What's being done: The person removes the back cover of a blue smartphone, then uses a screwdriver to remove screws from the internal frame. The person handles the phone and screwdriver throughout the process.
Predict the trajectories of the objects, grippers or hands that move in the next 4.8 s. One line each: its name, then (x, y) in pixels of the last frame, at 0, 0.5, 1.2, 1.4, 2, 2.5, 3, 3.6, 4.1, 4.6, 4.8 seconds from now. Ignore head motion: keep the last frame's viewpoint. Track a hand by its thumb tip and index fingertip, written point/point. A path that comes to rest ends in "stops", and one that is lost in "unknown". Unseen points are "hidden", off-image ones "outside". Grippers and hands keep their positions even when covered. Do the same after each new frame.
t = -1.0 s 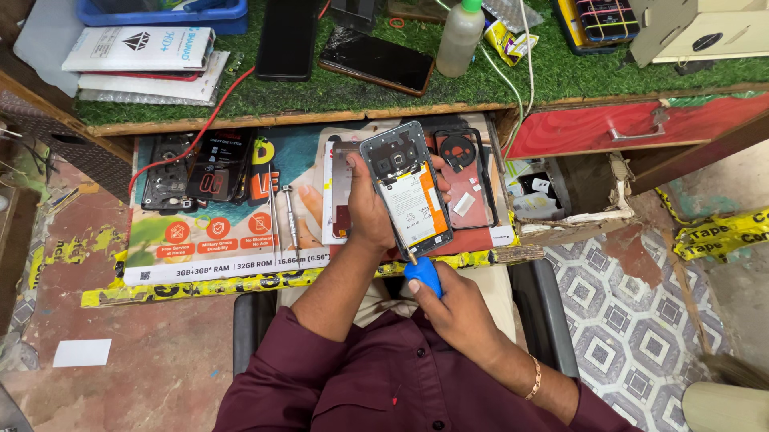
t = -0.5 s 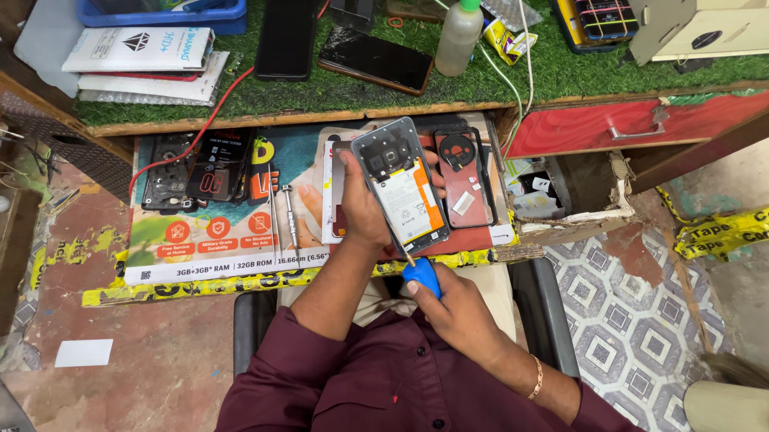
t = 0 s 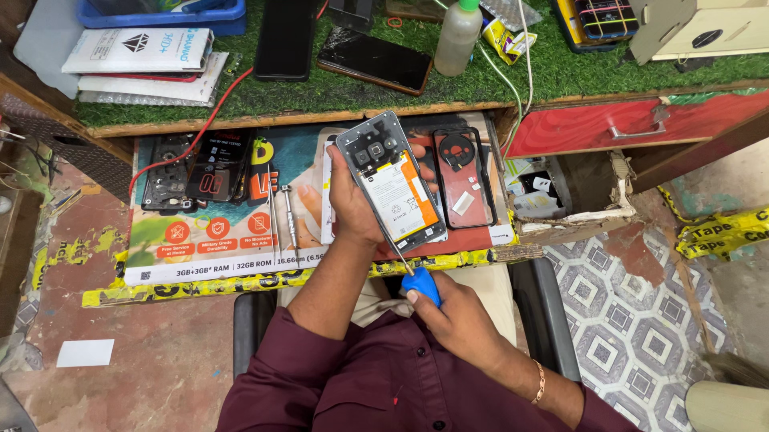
opened smartphone with exposed battery: (390, 182) (377, 176) (425, 216) (433, 211) (438, 156) (436, 158) (440, 164) (444, 170) (445, 165) (437, 162) (434, 161)
blue electric screwdriver: (428, 293) (435, 308) (461, 266) (464, 251) (455, 245) (430, 277) (433, 281) (433, 270) (425, 272) (456, 288) (461, 286)
left hand: (326, 145)/(411, 141) (311, 147)/(386, 129) (400, 150)/(462, 172) (386, 149)/(456, 166) (354, 149)/(409, 131) (338, 147)/(405, 135) (346, 146)/(411, 141) (354, 148)/(420, 145) (352, 147)/(420, 143) (343, 147)/(409, 140) (340, 146)/(406, 137)
right hand: (413, 294)/(421, 291) (420, 307)/(436, 310) (461, 253)/(441, 248) (476, 223)/(444, 237) (458, 220)/(439, 218) (416, 268)/(419, 273) (417, 272)/(421, 281) (419, 257)/(418, 265) (409, 260)/(413, 270) (438, 285)/(458, 295) (442, 282)/(461, 291)

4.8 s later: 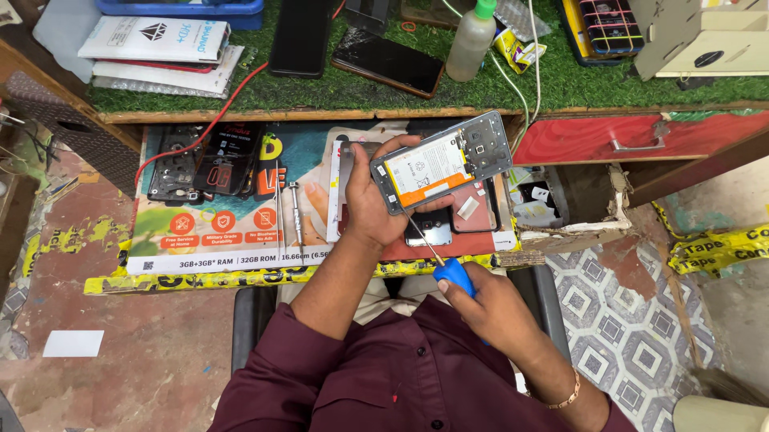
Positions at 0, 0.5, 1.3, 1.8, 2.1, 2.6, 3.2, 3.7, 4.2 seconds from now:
opened smartphone with exposed battery: (441, 163) (402, 141) (345, 186) (356, 184) (359, 187) (344, 188) stops
blue electric screwdriver: (461, 288) (482, 262) (483, 220) (486, 220) (486, 222) (462, 240) (461, 240) (476, 233) (505, 219)
black smartphone with keypad screen: (428, 221) (428, 221) (428, 221) (428, 221) (428, 221) (428, 221) (428, 221) (462, 213) (505, 220)
left hand: (349, 144)/(415, 138) (327, 137)/(374, 119) (285, 178)/(314, 169) (316, 181)/(309, 174) (328, 179)/(301, 186) (409, 160)/(405, 145) (428, 136)/(407, 143) (438, 139)/(416, 129) (460, 177)/(461, 162)
right hand: (444, 283)/(461, 293) (469, 251)/(470, 251) (490, 192)/(469, 206) (493, 194)/(472, 207) (495, 195)/(472, 208) (447, 223)/(442, 233) (445, 228)/(443, 232) (472, 214)/(460, 219) (527, 189)/(492, 196)

